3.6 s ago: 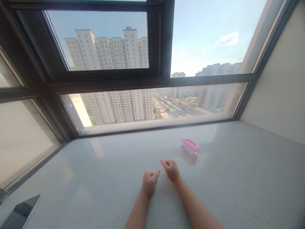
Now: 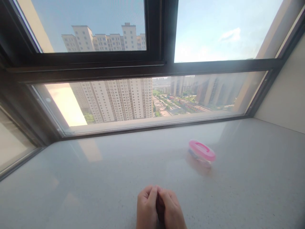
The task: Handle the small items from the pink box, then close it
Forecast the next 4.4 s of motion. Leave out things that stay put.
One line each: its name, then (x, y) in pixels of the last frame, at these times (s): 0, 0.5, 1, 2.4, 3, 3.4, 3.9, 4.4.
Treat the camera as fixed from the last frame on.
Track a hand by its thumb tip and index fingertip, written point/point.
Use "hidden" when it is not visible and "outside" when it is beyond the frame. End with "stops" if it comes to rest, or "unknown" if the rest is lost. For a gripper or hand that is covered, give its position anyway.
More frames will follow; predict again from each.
right hand: (158, 187)/(158, 195) (158, 186)/(158, 196) (158, 186)/(158, 195) (157, 185)/(157, 195) (157, 186)/(160, 199) (156, 186)/(161, 202) (156, 185)/(163, 203) (158, 186)/(159, 197)

